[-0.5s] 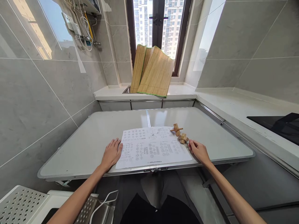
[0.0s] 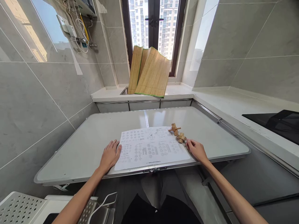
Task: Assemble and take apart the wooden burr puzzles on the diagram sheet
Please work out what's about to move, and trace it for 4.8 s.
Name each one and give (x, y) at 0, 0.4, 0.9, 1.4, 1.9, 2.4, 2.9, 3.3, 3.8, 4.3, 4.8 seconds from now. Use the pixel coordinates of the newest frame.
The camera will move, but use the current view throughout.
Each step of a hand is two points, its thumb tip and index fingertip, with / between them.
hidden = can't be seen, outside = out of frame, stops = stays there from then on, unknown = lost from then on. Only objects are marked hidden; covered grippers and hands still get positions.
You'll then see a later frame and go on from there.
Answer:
reddish-brown flat-slat wooden cross puzzle: (174, 129) (174, 129) (174, 129) (174, 129) (174, 129) (172, 128) (161, 140) (163, 143) (164, 143) (161, 145) (159, 143)
left hand: (121, 146)/(120, 142) (121, 146)/(120, 142) (120, 145)/(119, 141) (120, 145)/(120, 141) (120, 145)/(120, 141) (120, 145)/(120, 141) (127, 143)/(127, 139) (165, 152)/(159, 135) (165, 150)/(159, 136) (160, 143)/(158, 141) (157, 142)/(156, 143)
right hand: (187, 139)/(187, 147) (186, 139)/(187, 147) (186, 138)/(187, 147) (188, 137)/(188, 145) (182, 124)/(184, 123) (173, 123)/(174, 122) (164, 135)/(163, 137) (166, 139)/(164, 141) (166, 139)/(165, 142) (164, 141)/(164, 144) (155, 155)/(158, 136)

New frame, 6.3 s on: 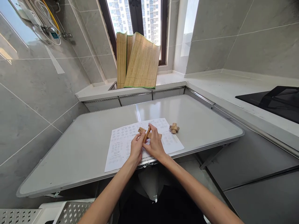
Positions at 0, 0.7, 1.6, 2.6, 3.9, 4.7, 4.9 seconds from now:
reddish-brown flat-slat wooden cross puzzle: (147, 134) (155, 137) (156, 139) (151, 135) (115, 136) stops
pale chunky wooden burr puzzle: (174, 128) (174, 128) (174, 128) (174, 128) (173, 128) (142, 138) (143, 138)
left hand: (145, 131)/(146, 134) (147, 131)/(143, 132) (153, 134)/(152, 133) (158, 142)/(153, 129) (118, 143)/(116, 138) (146, 140)/(146, 137) (146, 141)/(145, 136)
right hand: (144, 140)/(149, 124) (156, 144)/(162, 129) (155, 147)/(160, 133) (164, 133)/(164, 131) (178, 128)/(180, 128) (145, 140)/(146, 140) (144, 141)/(147, 140)

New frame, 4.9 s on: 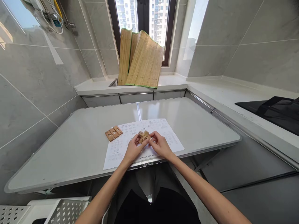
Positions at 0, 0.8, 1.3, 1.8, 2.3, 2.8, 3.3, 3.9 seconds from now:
pale chunky wooden burr puzzle: (144, 137) (147, 139) (147, 135) (148, 133) (147, 135) (143, 134) (142, 138) (118, 149)
left hand: (149, 140)/(147, 134) (152, 146)/(148, 136) (151, 145)/(147, 136) (148, 140)/(147, 137) (145, 138)/(145, 138) (134, 135)/(132, 137) (143, 144)/(138, 137) (125, 151)/(118, 142)
right hand: (146, 139)/(149, 139) (150, 142)/(149, 138) (153, 138)/(152, 135) (153, 137)/(152, 134) (152, 140)/(150, 137) (152, 135)/(151, 135) (149, 137)/(148, 139) (152, 139)/(151, 141)

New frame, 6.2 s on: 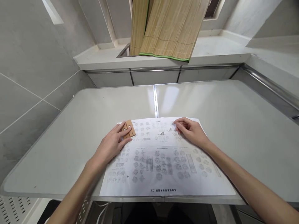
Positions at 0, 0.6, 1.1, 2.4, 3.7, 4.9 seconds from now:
reddish-brown flat-slat wooden cross puzzle: (128, 129) (147, 133) (160, 129) (163, 124) (163, 128) (161, 126)
left hand: (130, 138)/(130, 128) (147, 144)/(141, 128) (153, 135)/(148, 134) (155, 122)/(151, 130) (159, 125)/(156, 134) (155, 123)/(153, 133)
right hand: (176, 123)/(175, 126) (171, 131)/(170, 126) (162, 139)/(161, 119) (169, 138)/(167, 114) (162, 144)/(161, 120) (162, 146)/(163, 115)

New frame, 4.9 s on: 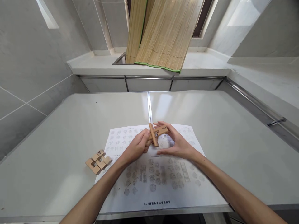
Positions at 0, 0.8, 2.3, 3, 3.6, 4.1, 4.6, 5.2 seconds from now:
reddish-brown flat-slat wooden cross puzzle: (156, 134) (149, 124) (177, 125) (191, 130) stops
left hand: (150, 131)/(148, 141) (150, 129)/(151, 130) (159, 142)/(161, 146) (115, 167)/(118, 168) (76, 170)/(59, 186) (82, 165)/(74, 181) (82, 167)/(77, 180) (85, 167)/(77, 179)
right hand: (156, 154)/(157, 123) (165, 130)/(162, 123) (177, 134)/(177, 122) (186, 135)/(194, 122) (157, 141)/(154, 142) (159, 149)/(158, 154) (158, 152)/(157, 161) (156, 153)/(151, 154)

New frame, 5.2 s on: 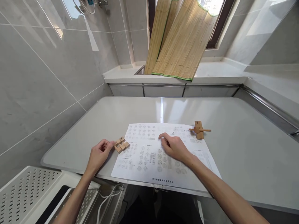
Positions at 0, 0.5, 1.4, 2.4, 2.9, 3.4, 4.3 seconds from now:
pale chunky wooden burr puzzle: (121, 145) (122, 145) (155, 135) (154, 133) (156, 129) (157, 129) (159, 132)
left hand: (113, 142)/(108, 150) (131, 146)/(123, 136) (159, 140)/(160, 128) (156, 140)/(153, 126) (158, 133)/(154, 122) (158, 136)/(156, 124) (161, 140)/(158, 126)
right hand: (163, 140)/(160, 142) (163, 140)/(159, 142) (167, 132)/(165, 133) (156, 140)/(158, 138) (160, 128)/(161, 126) (162, 126)/(161, 127) (160, 128)/(165, 133)

